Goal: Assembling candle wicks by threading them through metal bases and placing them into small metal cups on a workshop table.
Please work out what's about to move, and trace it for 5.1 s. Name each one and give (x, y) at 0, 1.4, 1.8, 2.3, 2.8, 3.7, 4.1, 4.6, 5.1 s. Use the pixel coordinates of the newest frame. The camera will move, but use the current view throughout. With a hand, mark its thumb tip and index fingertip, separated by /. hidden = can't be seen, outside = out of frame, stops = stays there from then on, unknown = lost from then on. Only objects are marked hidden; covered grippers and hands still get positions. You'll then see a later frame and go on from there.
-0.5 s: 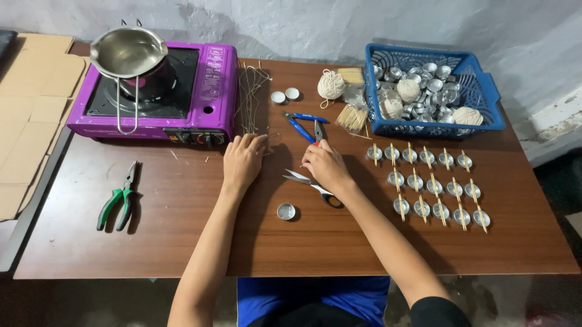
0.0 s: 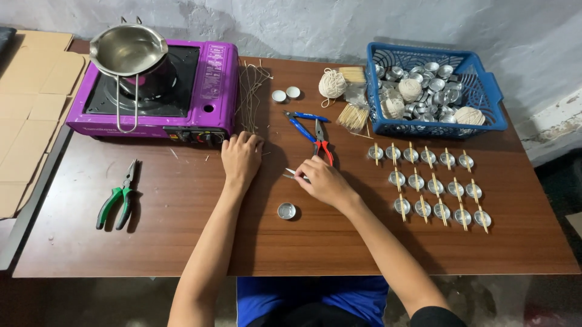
short thin candle wick: hidden hidden (290, 139) (289, 144) (297, 144) (290, 150) (287, 161) stops
left hand: (261, 144)/(258, 141) (269, 140)/(265, 135) (288, 146)/(285, 140) (292, 150)/(291, 141) (293, 153)/(286, 143) (290, 151)/(285, 151) (282, 143)/(278, 144) (270, 139)/(270, 139) (266, 138)/(263, 142)
right hand: (298, 180)/(300, 178) (298, 193)/(299, 190) (292, 151)/(297, 137) (295, 150)/(296, 135) (301, 148)/(307, 134) (290, 156)/(298, 140) (295, 150)/(296, 145) (299, 151)/(299, 145) (300, 151)/(299, 144)

